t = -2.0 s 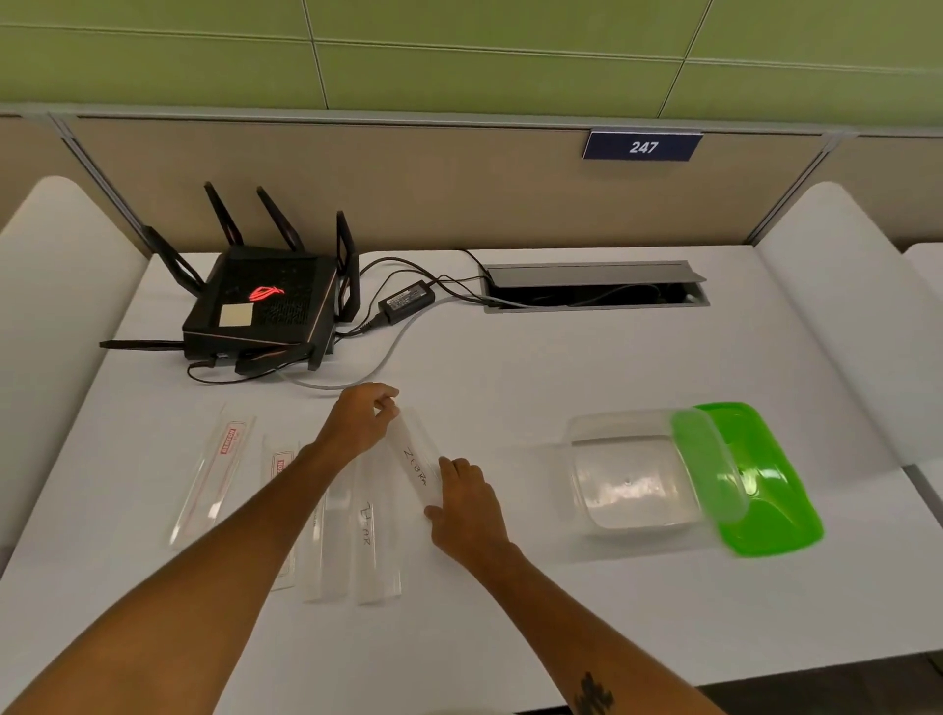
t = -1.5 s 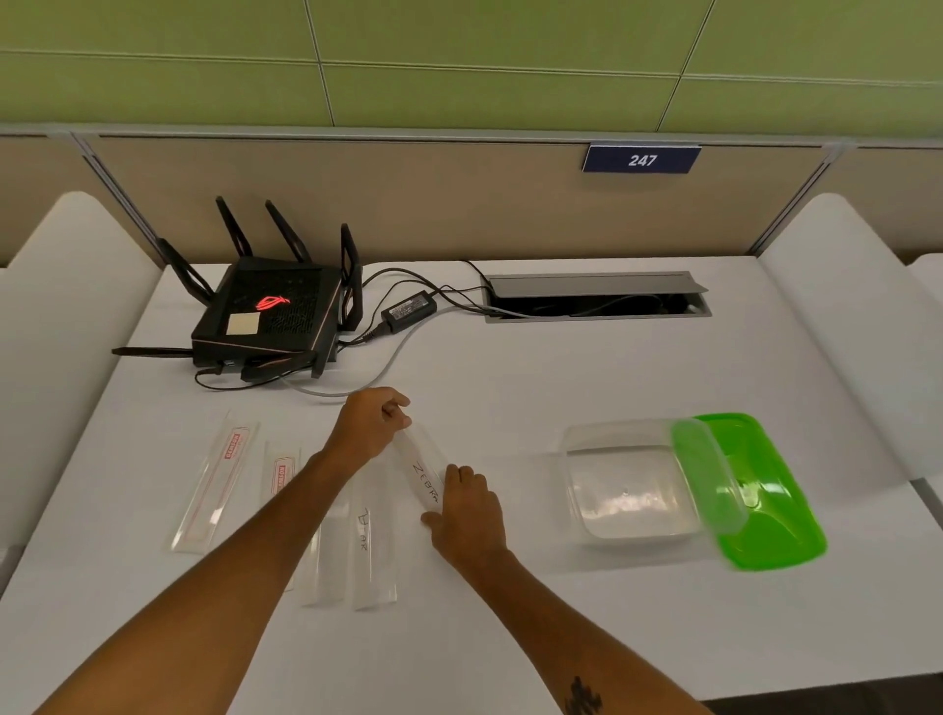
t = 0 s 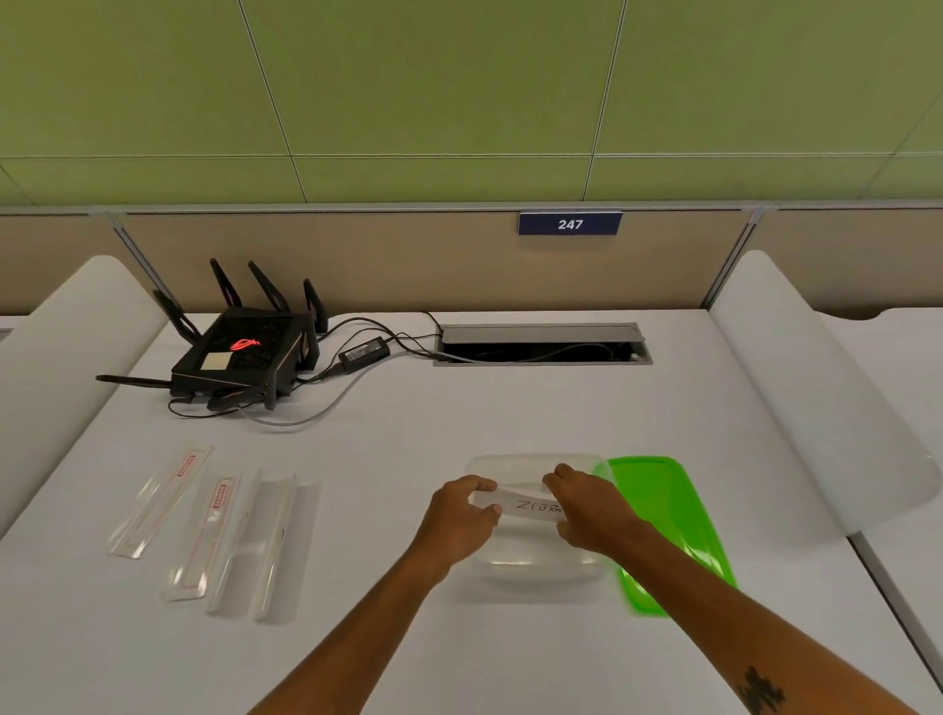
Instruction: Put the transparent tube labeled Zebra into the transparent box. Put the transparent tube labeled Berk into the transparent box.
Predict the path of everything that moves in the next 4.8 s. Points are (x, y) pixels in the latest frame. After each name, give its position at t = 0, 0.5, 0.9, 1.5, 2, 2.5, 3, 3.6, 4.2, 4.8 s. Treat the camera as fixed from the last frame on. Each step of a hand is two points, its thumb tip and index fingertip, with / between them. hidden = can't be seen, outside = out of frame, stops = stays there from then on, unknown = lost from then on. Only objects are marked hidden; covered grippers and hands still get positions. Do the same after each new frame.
clear tube labeled Berk (Bear): (284, 548) (284, 548) (284, 548) (284, 548) (284, 548) (284, 548) (285, 549) (302, 528) (373, 462) (522, 497)
left hand: (498, 503)/(496, 481) (515, 511)/(501, 501) (522, 511)/(500, 494) (368, 484)/(365, 474) (291, 531)/(276, 517) (300, 477)/(300, 458) (307, 475)/(316, 463) (313, 469)/(330, 443) (352, 409)/(351, 389) (481, 474)/(480, 457)
right hand: (568, 519)/(555, 490) (565, 515)/(546, 493) (559, 510)/(542, 489) (533, 480)/(534, 463) (394, 477)/(392, 469) (303, 577)/(311, 558) (306, 581)/(315, 563) (272, 561)/(337, 511) (373, 502)/(395, 451) (547, 519)/(541, 475)

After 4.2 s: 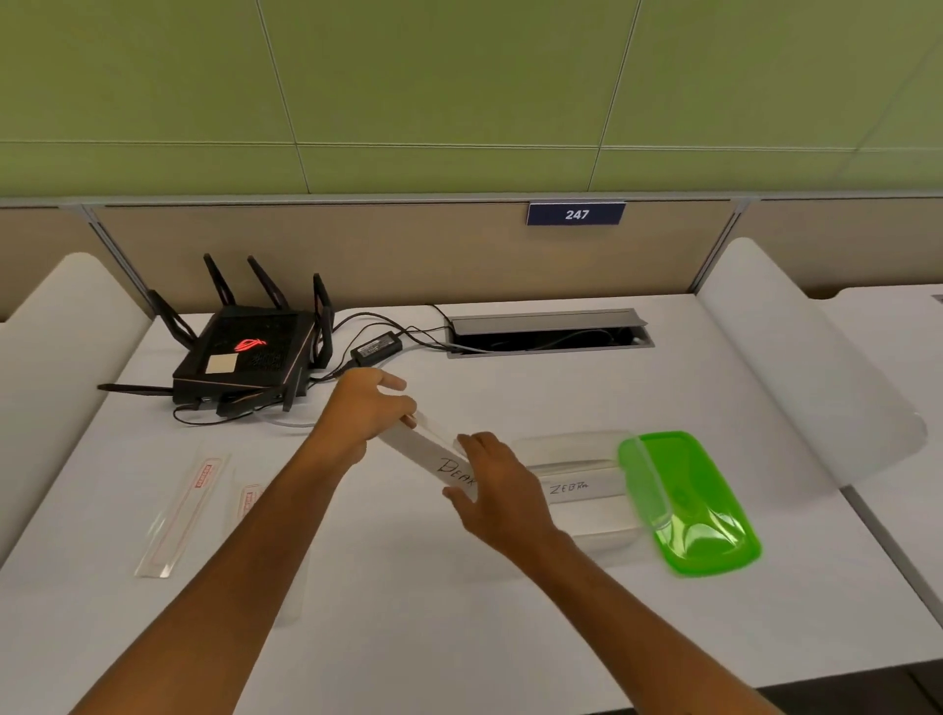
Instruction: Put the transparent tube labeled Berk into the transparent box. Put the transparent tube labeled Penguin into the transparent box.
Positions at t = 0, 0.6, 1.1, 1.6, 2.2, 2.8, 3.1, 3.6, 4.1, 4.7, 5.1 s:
clear tube labeled Berk (Bear): (438, 454) (578, 477) (577, 512) (574, 524) (575, 529) stops
clear tube labeled Penguin: (296, 578) (296, 578) (296, 578) (296, 578) (296, 578) (296, 578) (296, 578) (296, 578) (301, 541) (372, 468) (488, 441)
left hand: (413, 402)/(405, 384) (549, 457)/(542, 441) (552, 511)/(547, 488) (553, 519)/(543, 504) (568, 511)/(551, 501) (375, 474)/(371, 474) (307, 474)/(300, 459) (303, 475)/(305, 456) (308, 472)/(319, 449) (352, 422)/(352, 409) (454, 412)/(453, 408)
right hand: (443, 494)/(457, 442) (601, 496)/(588, 455) (602, 525)/(585, 488) (601, 524)/(592, 508) (598, 528)/(588, 502) (467, 474)/(470, 465) (373, 553)/(378, 540) (327, 594)/(340, 574) (293, 559)/(338, 521) (380, 509)/(403, 456) (523, 473)/(520, 426)

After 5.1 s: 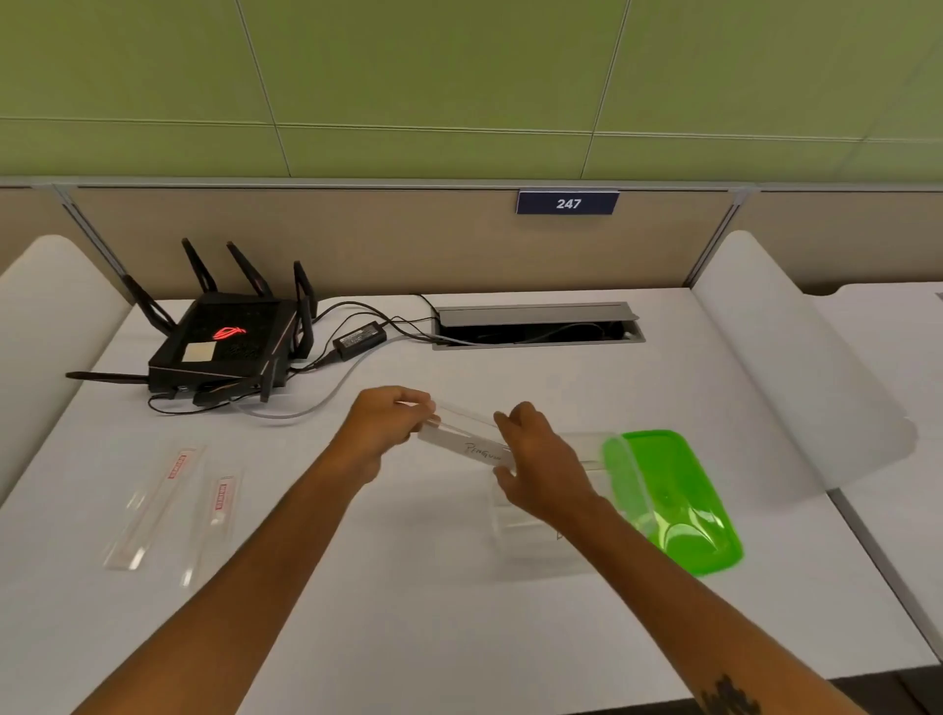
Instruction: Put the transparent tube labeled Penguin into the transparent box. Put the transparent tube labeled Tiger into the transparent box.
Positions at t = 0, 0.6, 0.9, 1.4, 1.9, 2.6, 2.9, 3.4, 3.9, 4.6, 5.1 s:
clear tube labeled Penguin: (469, 438) (559, 478) (554, 484) (552, 486) (562, 484) stops
clear tube labeled Tiger: (212, 531) (212, 531) (212, 531) (212, 531) (212, 531) (212, 531) (216, 534) (253, 508) (330, 498) (482, 475) (557, 484)
left hand: (432, 408)/(431, 405) (541, 470)/(525, 462) (548, 474)/(522, 463) (556, 485)/(522, 468) (385, 462)/(388, 457) (203, 515)/(189, 536) (208, 526)/(195, 532) (239, 492)/(222, 496) (260, 468)/(267, 468) (428, 455)/(431, 455) (518, 477)/(515, 469)
right hand: (503, 473)/(501, 424) (591, 493)/(572, 454) (586, 497)/(567, 459) (581, 498)/(563, 459) (494, 449)/(495, 425) (187, 595)/(225, 552) (154, 596)/(189, 561) (246, 547)/(243, 547) (375, 518)/(352, 506) (518, 517)/(516, 465) (596, 510)/(584, 461)

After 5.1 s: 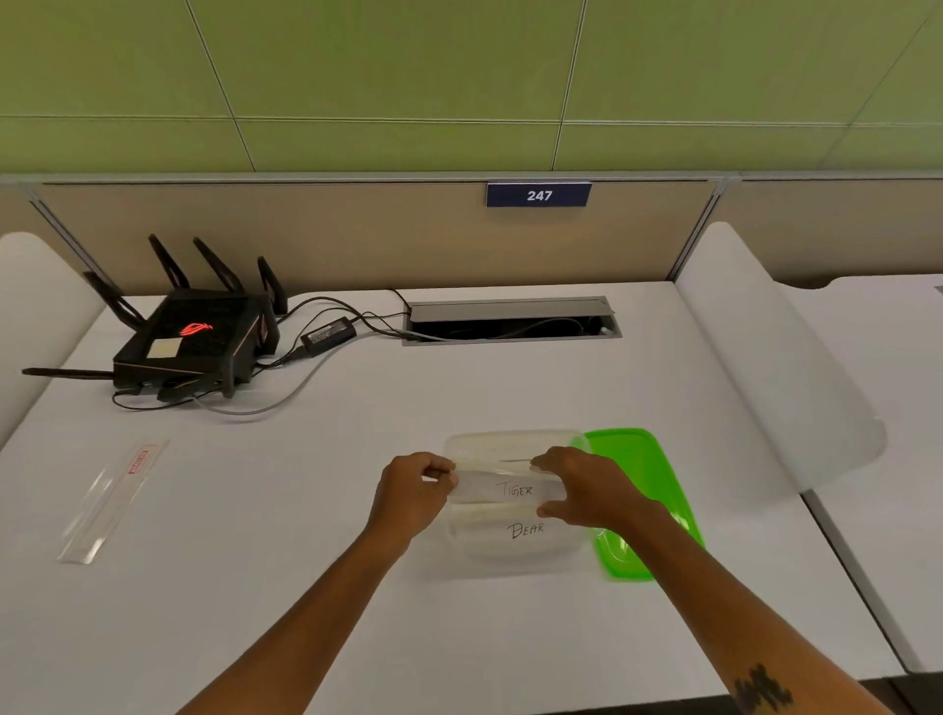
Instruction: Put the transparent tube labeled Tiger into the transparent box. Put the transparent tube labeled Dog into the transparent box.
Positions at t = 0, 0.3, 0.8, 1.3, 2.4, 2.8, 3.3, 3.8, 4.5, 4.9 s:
clear tube labeled Tiger: (504, 484) (509, 501) (516, 520) (515, 526) stops
clear tube labeled Dog: (113, 501) (113, 501) (113, 501) (113, 501) (113, 501) (113, 501) (113, 493) (155, 469) (325, 444) (436, 429)
left hand: (456, 476)/(455, 469) (456, 497)/(466, 495) (487, 513)/(488, 505) (494, 521)/(482, 507) (212, 495)/(214, 489) (97, 525)/(77, 497) (72, 512)/(71, 516) (118, 498)/(131, 491) (314, 474)/(321, 475) (364, 436)/(372, 432)
right hand: (539, 510)/(533, 460) (546, 519)/(537, 474) (544, 526)/(549, 504) (553, 526)/(548, 500) (293, 519)/(299, 487) (193, 552)/(203, 521) (180, 552)/(194, 526) (185, 500)/(202, 474) (302, 442)/(316, 447) (413, 442)/(431, 418)

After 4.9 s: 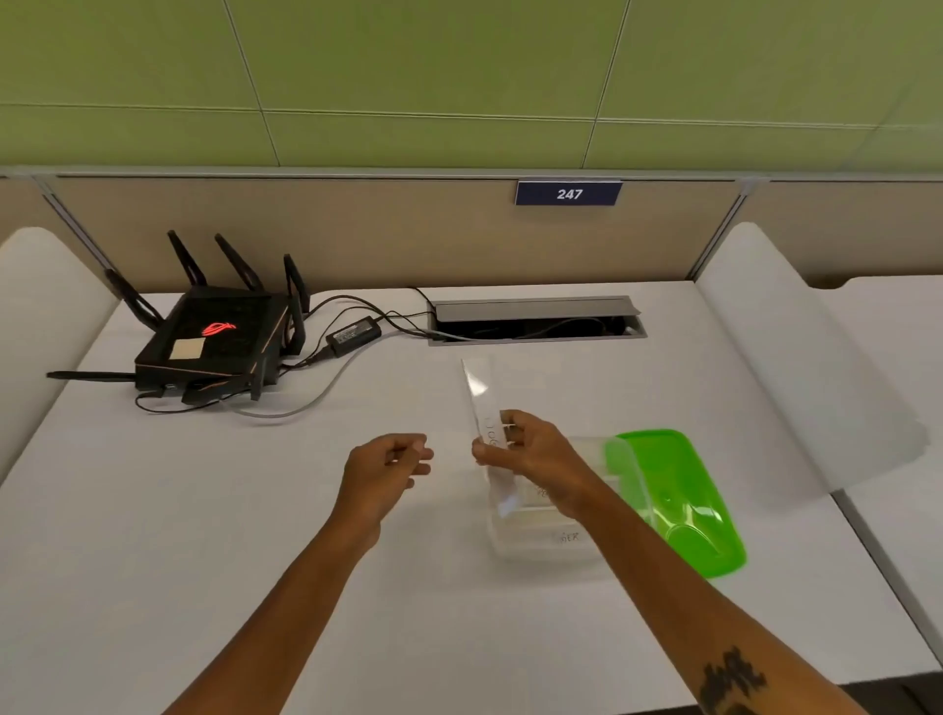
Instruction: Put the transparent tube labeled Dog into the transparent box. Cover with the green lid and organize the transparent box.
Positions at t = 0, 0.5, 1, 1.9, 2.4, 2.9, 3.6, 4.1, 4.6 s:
clear tube labeled Dog: (491, 435) (547, 452) (552, 480) (563, 489) (584, 490) (584, 490) (584, 490) hidden hidden
green plastic lid: (675, 500) (675, 500) (675, 500) (675, 500) (675, 500) (672, 504) (728, 423) (601, 452) (565, 492)
left hand: (417, 443)/(423, 438) (492, 433)/(498, 424) (511, 468)/(505, 462) (541, 494)/(531, 476) (559, 537)/(558, 527) (562, 548)/(558, 544) (573, 476)/(561, 430) (523, 468)/(517, 432) (505, 504)/(487, 478)
right hand: (472, 449)/(483, 424) (564, 484)/(555, 433) (564, 502)/(554, 460) (571, 499)/(562, 456) (685, 518)/(685, 500) (671, 598)/(671, 586) (858, 450)/(857, 437) (711, 416)/(701, 413) (623, 461)/(627, 453)

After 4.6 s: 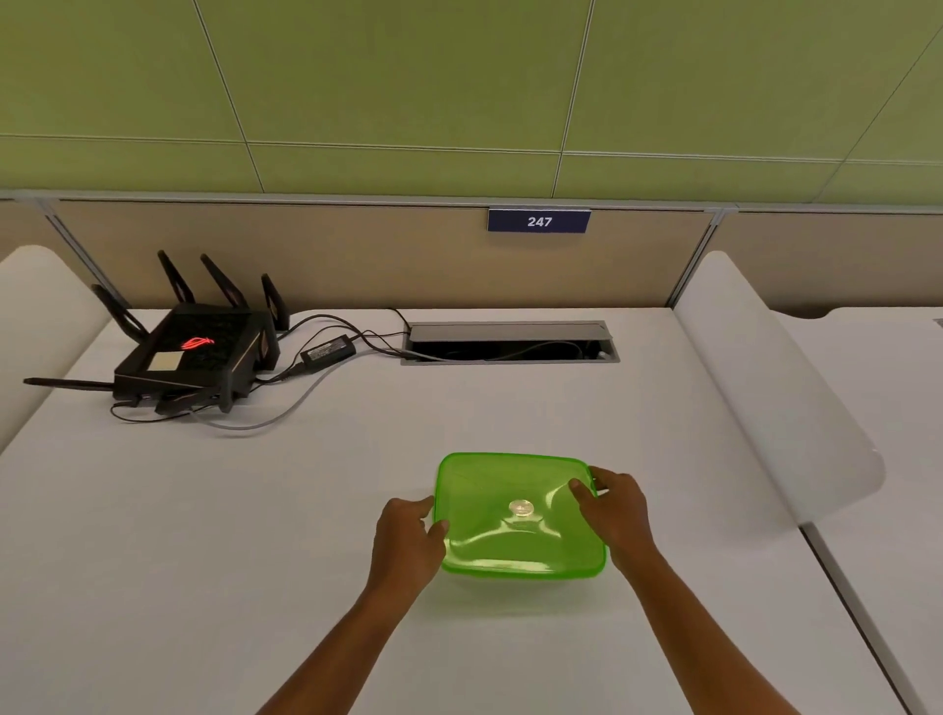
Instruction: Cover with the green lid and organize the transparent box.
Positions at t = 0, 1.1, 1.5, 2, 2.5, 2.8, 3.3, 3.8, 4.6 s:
left hand: (445, 520)/(432, 494) (441, 471)/(443, 463) (445, 462)/(446, 460) (439, 459)/(442, 476) (437, 462)/(442, 480) (437, 462)/(442, 476) (441, 463)/(449, 482) (446, 449)/(443, 481) (446, 479)/(436, 490)
right hand: (572, 482)/(578, 474) (582, 466)/(571, 470) (583, 467)/(577, 465) (580, 467)/(581, 462) (580, 466)/(578, 462) (581, 467)/(575, 465) (574, 475)/(574, 475) (569, 466)/(579, 481) (582, 505)/(590, 512)

